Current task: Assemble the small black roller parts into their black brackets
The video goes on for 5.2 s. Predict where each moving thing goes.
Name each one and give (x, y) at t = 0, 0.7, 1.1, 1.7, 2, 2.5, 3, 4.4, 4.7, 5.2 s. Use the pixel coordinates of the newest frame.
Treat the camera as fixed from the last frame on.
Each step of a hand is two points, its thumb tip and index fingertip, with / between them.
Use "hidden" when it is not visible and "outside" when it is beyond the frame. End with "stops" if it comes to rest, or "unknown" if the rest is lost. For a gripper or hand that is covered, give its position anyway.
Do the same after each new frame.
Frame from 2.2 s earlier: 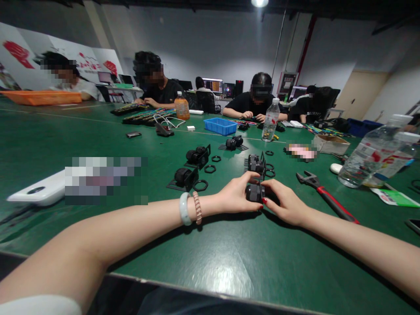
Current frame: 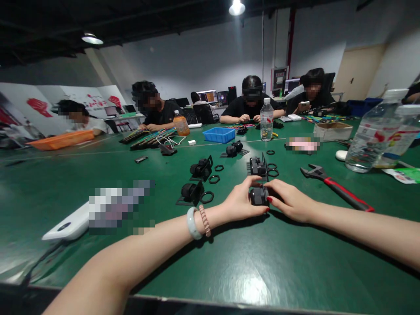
left hand: (267, 210)/(264, 180) (268, 212)/(264, 183) (268, 212)/(264, 183) (269, 212)/(264, 182) (270, 213)/(265, 183) (269, 212)/(265, 184) (269, 212)/(266, 185) stops
right hand: (269, 201)/(262, 191) (272, 209)/(263, 192) stops

